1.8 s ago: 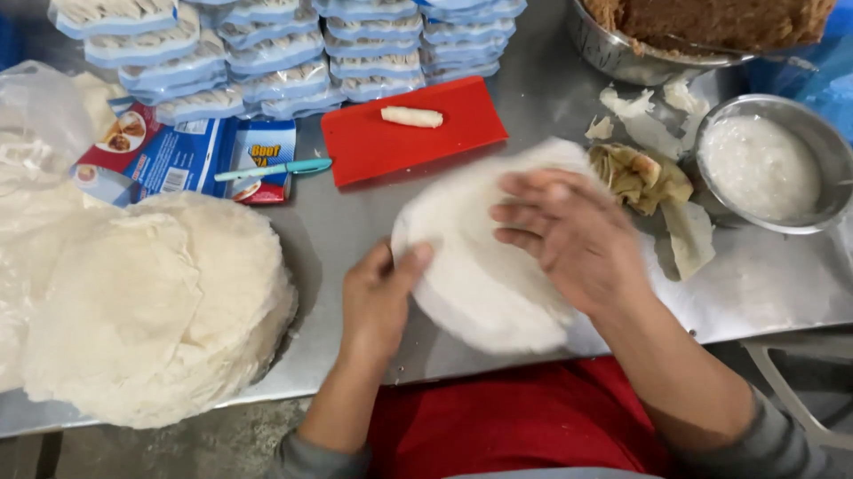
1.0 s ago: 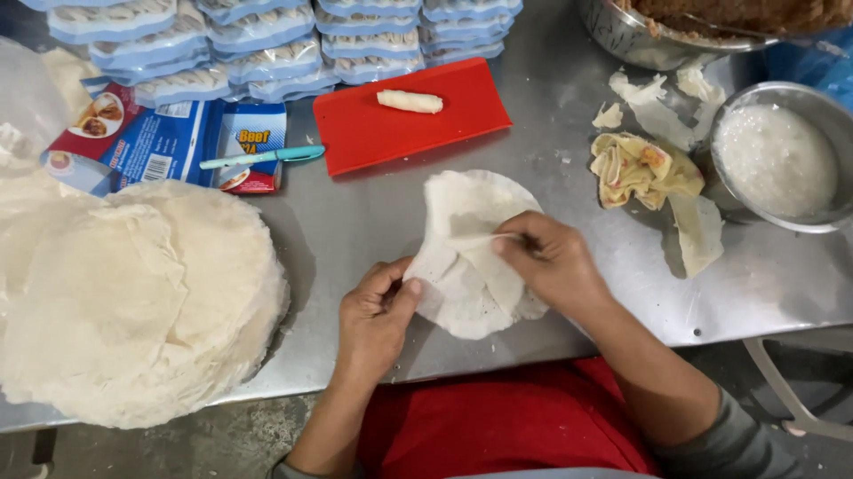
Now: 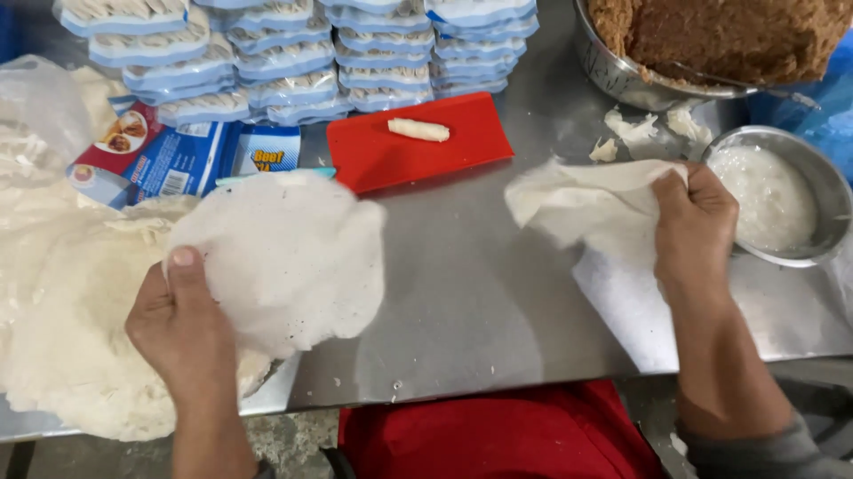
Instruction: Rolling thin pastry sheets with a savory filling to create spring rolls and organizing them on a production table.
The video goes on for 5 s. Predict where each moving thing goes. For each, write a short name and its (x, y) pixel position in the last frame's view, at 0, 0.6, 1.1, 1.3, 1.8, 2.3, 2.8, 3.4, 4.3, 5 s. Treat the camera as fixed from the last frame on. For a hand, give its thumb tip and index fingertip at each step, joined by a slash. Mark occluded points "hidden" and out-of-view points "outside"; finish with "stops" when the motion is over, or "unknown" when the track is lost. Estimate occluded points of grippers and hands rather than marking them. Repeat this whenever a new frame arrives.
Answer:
thin round pastry wrapper: (593, 202) (520, 288) (490, 263) stops
thin round pastry wrapper: (280, 259) (304, 266) stops
metal fork: (740, 84) (740, 84) (740, 84) (740, 84) (740, 84) (740, 84) (723, 49) (668, 127) (590, 240) (536, 223)
left hand: (209, 262)/(206, 244) (446, 270)/(439, 227) (491, 361)/(480, 319) (504, 381)/(491, 304) (506, 391)/(491, 308) (511, 389)/(492, 303) (507, 388)/(489, 308) (506, 392)/(488, 310) (507, 296)/(503, 254) (489, 323)/(436, 254)
right hand: (655, 179)/(662, 200) (556, 210)/(550, 185) (688, 201)/(716, 170) (698, 177)/(707, 182) (470, 273)/(459, 219) (768, 109)/(756, 87) (805, 59)/(807, 60) (741, 84)/(772, 92) (583, 275)/(548, 269) (615, 234)/(579, 225)

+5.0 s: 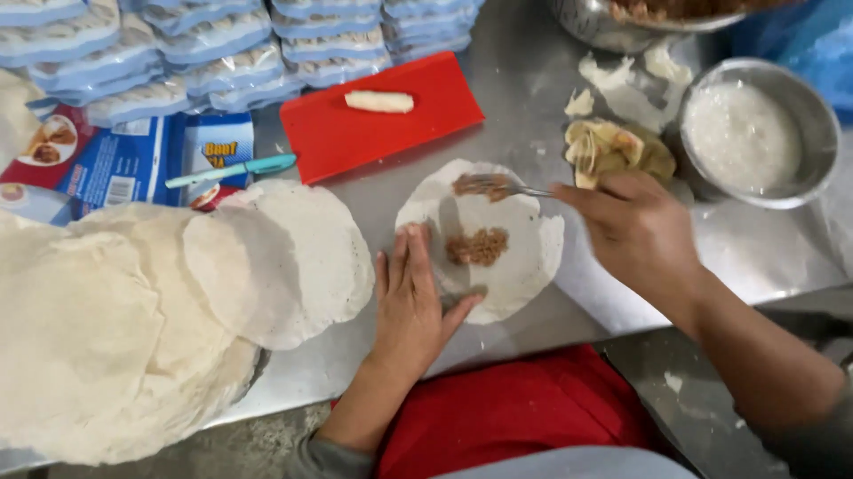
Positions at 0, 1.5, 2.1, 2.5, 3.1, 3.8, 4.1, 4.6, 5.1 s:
thin round pastry wrapper: (480, 242) (475, 204) (464, 243) (474, 236) (479, 243) (463, 255) (472, 252) (475, 244) (478, 266)
metal fork: (520, 189) outside stops
left hand: (482, 296)/(418, 232) (445, 257)/(445, 235) (408, 302)/(436, 272) (472, 291)/(485, 269) (490, 297)/(490, 266) (487, 296)/(491, 269) (491, 298)/(487, 269) (471, 299)/(474, 280) (470, 306)/(468, 288)
right hand: (604, 191)/(566, 186) (520, 237)/(513, 222) (512, 272)/(482, 265) (505, 298)/(498, 241) (637, 181)/(662, 148) (478, 285)/(434, 220) (482, 269)/(458, 215) (485, 269)/(477, 264) (493, 297)/(491, 297)

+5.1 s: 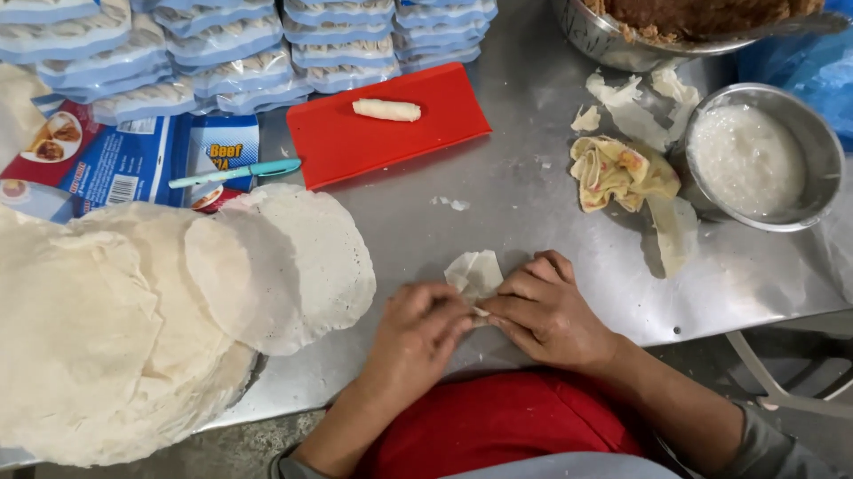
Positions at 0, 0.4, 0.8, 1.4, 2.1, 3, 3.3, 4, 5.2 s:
thin round pastry wrapper: (475, 282) (481, 288) (464, 290) (468, 281) (466, 247) (341, 163) (340, 172) (318, 158) (320, 161)
thin round pastry wrapper: (281, 269) (281, 269) (281, 269) (281, 269) (281, 269) (281, 269) (281, 269) (256, 244) (488, 306)
rolled spring roll: (386, 110) (386, 110) (386, 110) (386, 110) (386, 110) (383, 110) (357, 128) (311, 141) (317, 144)
left hand: (464, 321)/(464, 303) (465, 289)/(430, 236) (414, 260)/(390, 210) (468, 313)/(467, 288) (447, 227)/(442, 211) (312, 175)/(323, 158) (318, 186)/(319, 167) (343, 256)/(332, 251) (475, 354)/(460, 312)
right hand: (488, 314)/(486, 313) (495, 317)/(486, 314) (484, 314)/(478, 315) (484, 315)/(481, 301) (472, 231)/(479, 226) (403, 119)/(399, 103) (380, 140)/(374, 121) (344, 154)/(329, 131) (414, 269)/(428, 193)

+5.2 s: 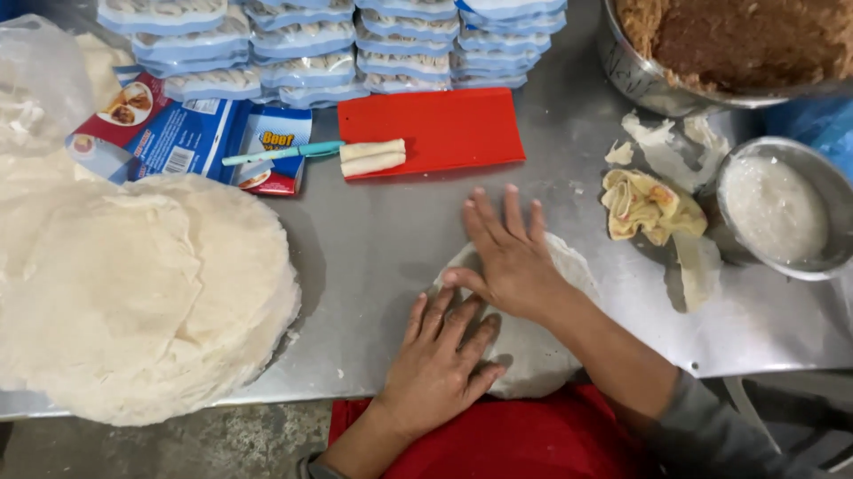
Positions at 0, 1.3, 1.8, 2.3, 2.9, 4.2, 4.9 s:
thin round pastry wrapper: (520, 319) (504, 306) stops
metal fork: (806, 92) (747, 73) (743, 66) (739, 59) outside outside outside
left hand: (504, 364)/(493, 321) (495, 354)/(468, 325) (462, 332)/(466, 320) (478, 341)/(468, 324) (459, 336)/(462, 328) unknown
right hand: (450, 276)/(469, 206) (798, 107)/(798, 99) outside (806, 80)/(756, 56) outside outside outside

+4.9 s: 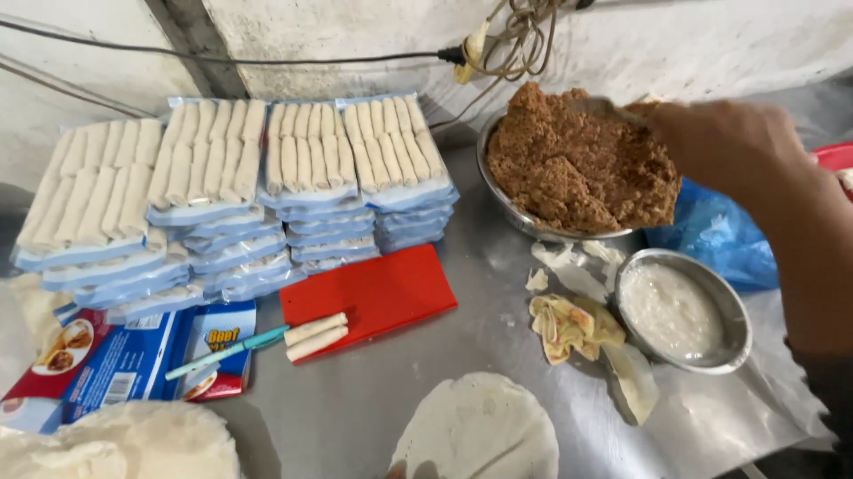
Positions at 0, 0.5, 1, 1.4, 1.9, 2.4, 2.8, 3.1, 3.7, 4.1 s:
metal fork: (620, 113) (564, 101) (576, 168) (572, 144) (622, 173) (629, 201) (595, 174) (586, 217) (519, 454) (521, 458)
right hand: (677, 130)/(673, 133) (589, 100)/(568, 95) (606, 193)/(587, 174) (617, 158)/(612, 148) (669, 185)/(631, 163) (681, 198)/(647, 190) (646, 196)/(646, 180) (635, 240)/(610, 218) (583, 444)/(533, 443) (598, 433)/(544, 440)

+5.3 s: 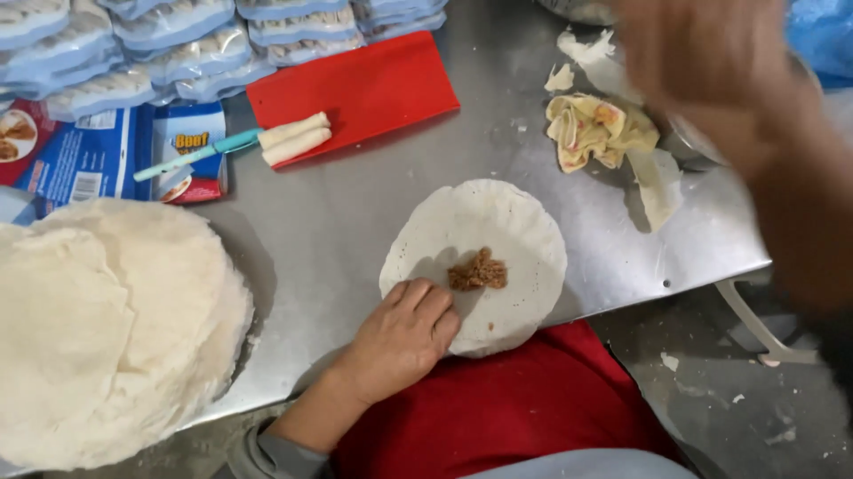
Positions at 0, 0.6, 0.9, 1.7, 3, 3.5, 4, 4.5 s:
thin round pastry wrapper: (475, 266) (480, 262) (472, 223) (481, 238) (451, 222) (432, 253) (440, 253) (454, 239)
left hand: (439, 307)/(441, 323) (457, 358)/(440, 279) (424, 245)/(413, 201) (461, 294)/(465, 287) (372, 277)/(401, 240) (356, 291)/(375, 274) (404, 299)/(419, 286) (452, 289)/(450, 269)
right hand: outside (528, 313)/(514, 310) (511, 199)/(502, 177) (499, 300)/(485, 279) (571, 219)/(532, 220) (488, 270)/(454, 259) (469, 284)/(460, 269) (461, 290)/(455, 273)

